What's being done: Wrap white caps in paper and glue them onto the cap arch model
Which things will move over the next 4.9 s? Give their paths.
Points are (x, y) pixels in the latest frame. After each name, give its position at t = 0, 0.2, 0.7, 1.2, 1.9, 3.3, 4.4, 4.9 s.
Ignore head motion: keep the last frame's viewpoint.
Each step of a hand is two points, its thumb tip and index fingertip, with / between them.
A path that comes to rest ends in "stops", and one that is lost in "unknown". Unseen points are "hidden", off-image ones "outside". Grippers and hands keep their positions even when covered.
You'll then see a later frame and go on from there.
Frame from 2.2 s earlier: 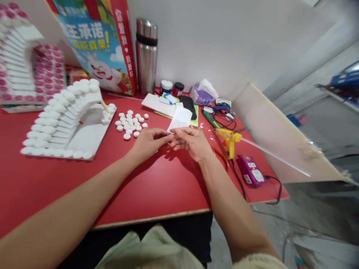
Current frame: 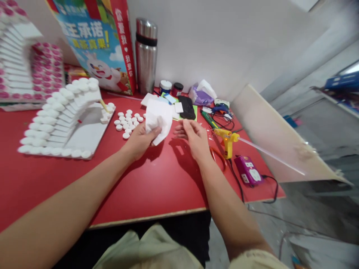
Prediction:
white tissue paper: (159, 119) (164, 118) (184, 187) (149, 114) (147, 111) (171, 140) (180, 142) (177, 145)
left hand: (166, 128)/(161, 131) (166, 133)/(160, 137) (177, 197)/(171, 201) (147, 130)/(135, 140) (146, 126)/(143, 125) (165, 131)/(174, 133) (159, 128)/(165, 123) (160, 123)/(168, 129)
right hand: (183, 118)/(177, 122) (159, 140)/(154, 131) (158, 141)/(152, 125) (187, 133)/(185, 128) (198, 135)/(198, 119) (181, 132)/(175, 133) (181, 131)/(177, 125) (182, 133)/(177, 134)

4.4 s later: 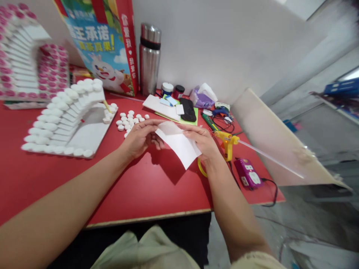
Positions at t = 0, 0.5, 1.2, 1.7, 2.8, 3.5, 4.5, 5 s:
white tissue paper: (181, 143) (178, 147) (177, 144) (177, 146) (181, 145) (185, 158) (185, 154) (181, 149)
left hand: (161, 129)/(166, 125) (162, 124)/(169, 131) (168, 134)/(171, 131) (167, 134)/(167, 132) (166, 134)/(168, 132) (170, 145)/(172, 142) (167, 145)/(170, 148) (168, 140)/(170, 141)
right hand: (182, 133)/(178, 127) (183, 134)/(178, 135) (176, 138)/(174, 132) (181, 141)/(177, 136) (177, 140)/(173, 134) (168, 140)/(164, 150) (168, 143)/(171, 151) (173, 140)/(174, 146)

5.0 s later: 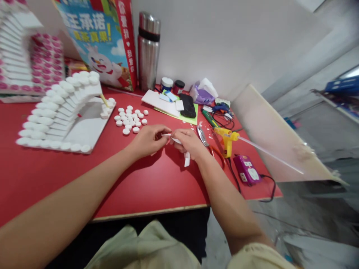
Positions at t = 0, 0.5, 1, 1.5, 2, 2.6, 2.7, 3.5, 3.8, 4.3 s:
white tissue paper: (181, 145) (187, 156) (187, 155) (174, 139) (172, 141) (187, 157) (187, 157) (178, 137) (182, 151) (182, 150)
left hand: (168, 136)/(170, 137) (169, 140)/(165, 147) (166, 135)/(166, 144) (168, 134)/(165, 139) (167, 139)/(164, 143) (168, 141)/(166, 145) (169, 137)/(167, 143) (168, 134)/(167, 140) (171, 135)/(167, 142) (166, 137)/(164, 138)

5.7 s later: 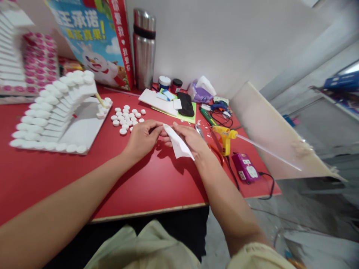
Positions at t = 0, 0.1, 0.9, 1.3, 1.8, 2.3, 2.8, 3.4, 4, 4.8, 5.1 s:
white tissue paper: (178, 143) (178, 143) (178, 147) (177, 149) (178, 149) (177, 145) (178, 148) (177, 149) (177, 148) (171, 148) (172, 148)
right hand: (170, 122)/(165, 129) (169, 124)/(165, 129) (166, 130)/(170, 131) (165, 129)/(170, 131) (166, 129)/(169, 131) (171, 124)/(166, 132) (166, 131)/(170, 133) (171, 134)/(172, 135) (164, 130)/(166, 134) (165, 129)/(168, 137) (167, 127)/(167, 135)

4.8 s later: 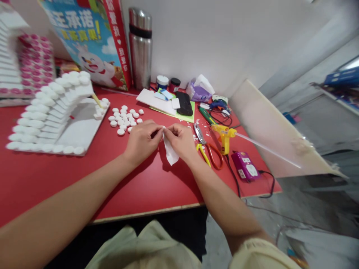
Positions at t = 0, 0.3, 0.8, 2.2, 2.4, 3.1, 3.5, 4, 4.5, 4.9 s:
white tissue paper: (169, 148) (170, 147) (171, 148) (176, 144) (176, 145) (169, 143) (172, 144) (174, 144) (175, 138) (177, 143)
left hand: (163, 129)/(164, 136) (164, 131)/(167, 132) (166, 130)/(168, 130) (163, 128)/(165, 129) (164, 129)/(166, 129) (163, 126)/(167, 127) (165, 129)/(171, 127) (168, 131)/(169, 129) stops
right hand: (163, 129)/(166, 137) (165, 126)/(165, 135) (164, 129)/(164, 135) (167, 124)/(162, 132) (164, 128)/(163, 132) (164, 126)/(166, 132) (167, 125)/(168, 131) (166, 128)/(167, 133) (171, 119)/(167, 128) (170, 125)/(164, 131)

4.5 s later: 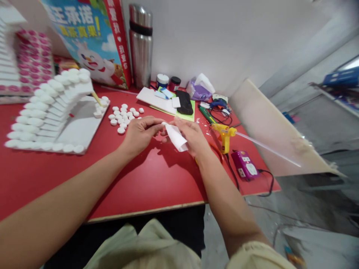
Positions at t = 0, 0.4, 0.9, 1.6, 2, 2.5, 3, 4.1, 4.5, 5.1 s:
white tissue paper: (176, 137) (178, 141) (177, 141) (169, 129) (169, 136) (171, 137) (172, 138) (175, 135) (173, 138) (170, 130)
right hand: (172, 117)/(167, 126) (170, 124)/(165, 130) (165, 126)/(163, 128) (164, 126)/(166, 133) (165, 125)/(166, 132) (164, 127)/(165, 132) (164, 128)/(166, 132) (169, 122)/(163, 128) (164, 130)/(162, 127) (166, 128)/(169, 133)

